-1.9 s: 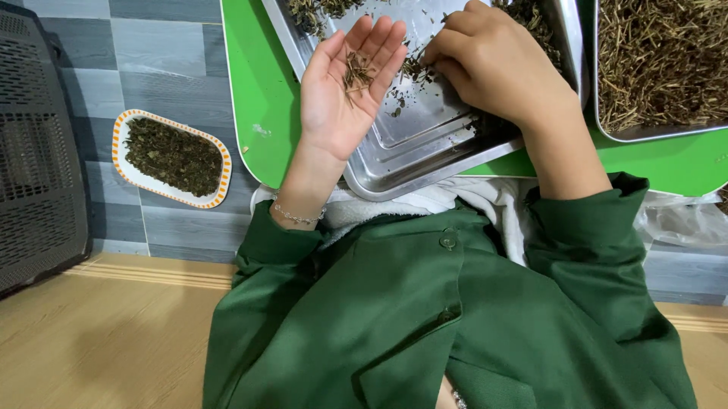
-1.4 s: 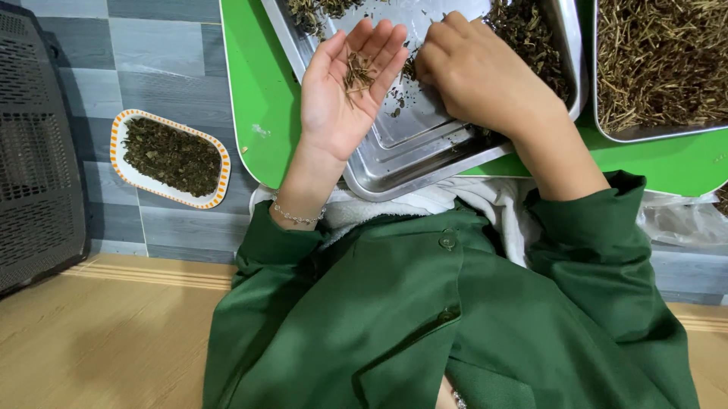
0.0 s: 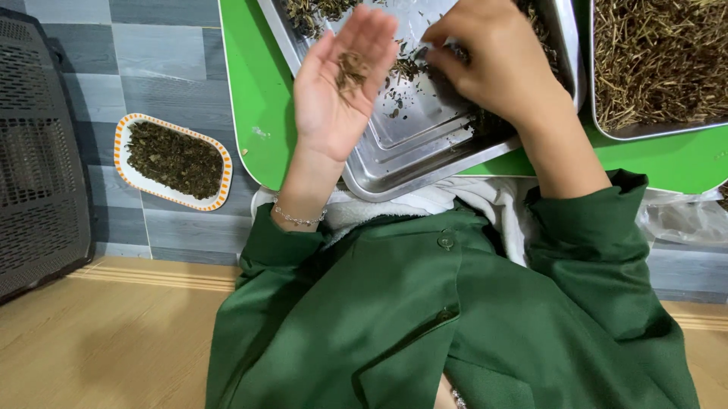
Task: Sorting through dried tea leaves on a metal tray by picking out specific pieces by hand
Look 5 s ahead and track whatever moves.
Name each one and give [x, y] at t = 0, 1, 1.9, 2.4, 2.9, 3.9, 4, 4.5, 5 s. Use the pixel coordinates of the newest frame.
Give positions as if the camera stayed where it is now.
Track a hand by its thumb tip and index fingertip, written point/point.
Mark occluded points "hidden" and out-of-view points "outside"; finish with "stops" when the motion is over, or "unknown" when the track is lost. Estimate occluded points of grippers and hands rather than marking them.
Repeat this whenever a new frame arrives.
small bunch of dried tea stems: [351, 72] [350, 71] [379, 82] [352, 67] [347, 72] [351, 67] [354, 67] [378, 81] [382, 84]
left hand: [330, 35]/[366, 14] [328, 35]/[358, 16] [370, 44]/[407, 39] [330, 34]/[364, 13] [330, 33]/[357, 17] [339, 37]/[356, 28] [342, 35]/[362, 28] [384, 46]/[398, 51] [382, 45]/[419, 46]
right hand: [431, 50]/[430, 42] [442, 64]/[432, 54] [408, 61]/[402, 64] [399, 77]/[422, 63] [404, 59]/[415, 57] [414, 74]/[407, 65] [407, 81]/[405, 69] [398, 74]/[390, 56] [424, 47]/[408, 38]

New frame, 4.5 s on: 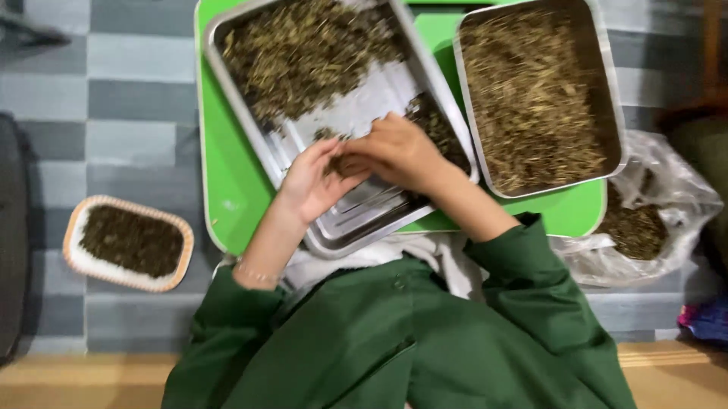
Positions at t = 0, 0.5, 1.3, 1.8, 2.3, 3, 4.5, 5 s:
small bunch of dried tea stems: [334, 166] [338, 168] [338, 171] [311, 157] [314, 158] stops
left hand: [338, 142]/[349, 145] [336, 141]/[363, 142] [336, 144]/[363, 144] [294, 133]/[323, 116] [299, 134]/[326, 118] [300, 134]/[328, 119] [304, 135]/[334, 121] [306, 135]/[335, 122]
right hand: [348, 160]/[341, 147] [365, 142]/[353, 136] [359, 152]/[357, 153] [365, 151]/[363, 148] [363, 158]/[364, 154] [372, 152]/[369, 149] [364, 154]/[358, 147] [360, 152]/[365, 150]

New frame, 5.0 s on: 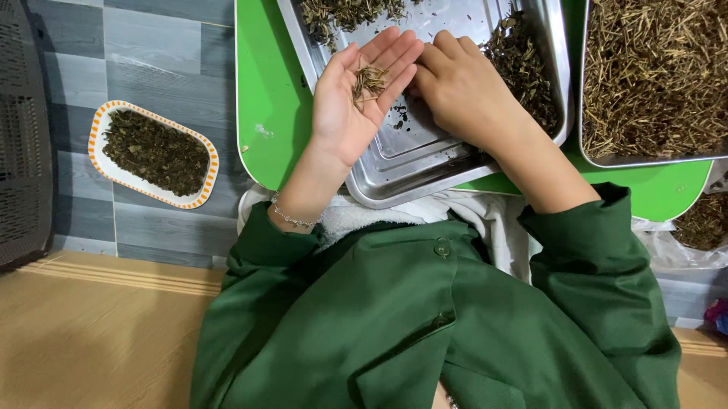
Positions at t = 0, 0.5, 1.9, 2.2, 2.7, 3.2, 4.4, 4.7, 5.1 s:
small bunch of dried tea stems: [369, 82] [390, 92] [365, 83] [362, 80] [368, 85] [357, 80] stops
left hand: [357, 46]/[397, 32] [380, 57]/[417, 53] [348, 47]/[387, 30] [345, 47]/[382, 27] [353, 51]/[388, 38] [339, 50]/[366, 31] [338, 46]/[367, 29] [338, 45]/[367, 28] [334, 46]/[360, 28]
right hand: [419, 79]/[425, 76] [417, 77]/[417, 80] [418, 91]/[428, 90] [441, 74]/[437, 74] [433, 48]/[433, 44] [420, 70]/[414, 55] [399, 75]/[404, 74] [395, 81]/[401, 76] [400, 56]/[402, 50]

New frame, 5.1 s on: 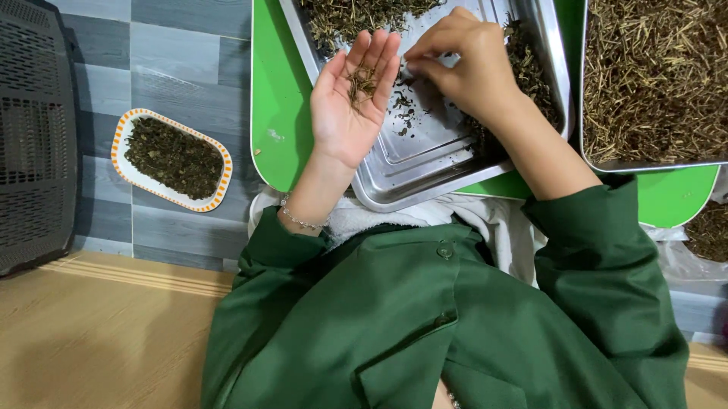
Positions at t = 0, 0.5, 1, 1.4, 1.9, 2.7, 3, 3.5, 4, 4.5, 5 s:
small bunch of dried tea stems: [362, 83] [362, 81] [361, 84] [383, 99] [346, 79] [383, 93] [359, 80] [346, 74] [348, 75] [349, 76] [362, 87]
left hand: [343, 54]/[367, 37] [343, 55]/[367, 36] [343, 53]/[375, 32] [374, 65]/[399, 61] [320, 54]/[349, 24] [374, 62]/[388, 62] [343, 48]/[375, 28] [323, 50]/[348, 16] [326, 50]/[351, 19] [327, 50]/[355, 20] [349, 52]/[384, 31]
right hand: [406, 63]/[408, 57] [399, 65]/[410, 61] [421, 49]/[421, 50] [404, 63]/[389, 63] [410, 66]/[410, 63] [393, 70]/[385, 72] [417, 34]/[415, 32] [397, 76]/[402, 73] [395, 76]/[400, 69] [411, 63]/[413, 64] [397, 71]/[398, 70]

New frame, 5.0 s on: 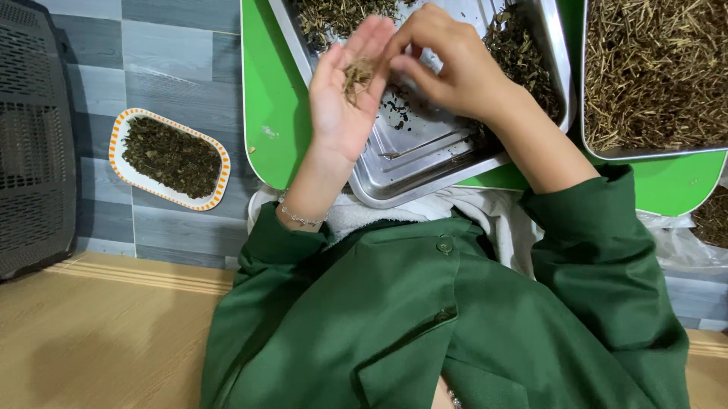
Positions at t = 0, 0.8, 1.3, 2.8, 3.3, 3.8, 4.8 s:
small bunch of dried tea stems: [356, 80] [344, 71] [343, 67] [345, 70] [373, 84] [329, 71] [328, 69]
left hand: [341, 44]/[376, 21] [323, 40]/[354, 11] [320, 40]/[346, 8] [321, 41]/[346, 14] [363, 50]/[393, 39] [300, 45]/[321, 10] [299, 46]/[313, 11]
right hand: [390, 62]/[391, 61] [390, 146]/[391, 139] [393, 58]/[388, 49] [404, 50]/[407, 59] [394, 49]/[381, 59] [376, 73]/[374, 65] [380, 67]/[388, 69]

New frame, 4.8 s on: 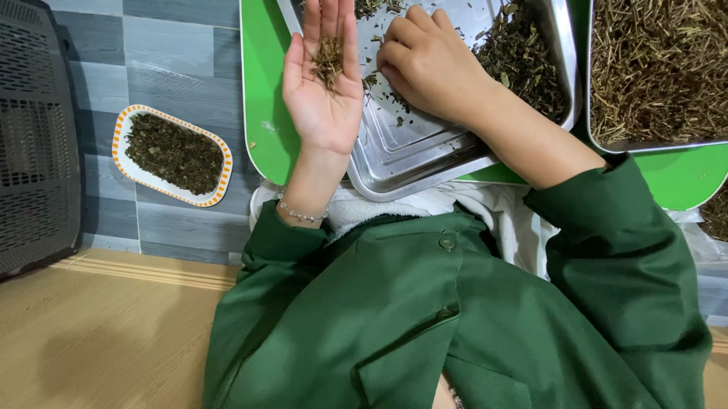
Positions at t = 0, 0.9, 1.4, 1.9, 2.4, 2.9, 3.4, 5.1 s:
small bunch of dried tea stems: [328, 61] [349, 65] [348, 65] [347, 62] [348, 64] [349, 64] [364, 73] [355, 69]
left hand: [297, 38]/[311, 2] [325, 32]/outside [327, 34]/[352, 2] [324, 31]/[349, 1] [325, 32]/[351, 4] [325, 32]/[350, 4] [348, 34]/[389, 18] [334, 32]/[372, 11]
right hand: [381, 58]/[388, 60] [408, 35]/[414, 31] [401, 51]/[414, 50] [424, 18]/[439, 16] [403, 93]/[396, 87] [419, 80]/[406, 76] [418, 63]/[422, 55] [415, 37]/[415, 32]

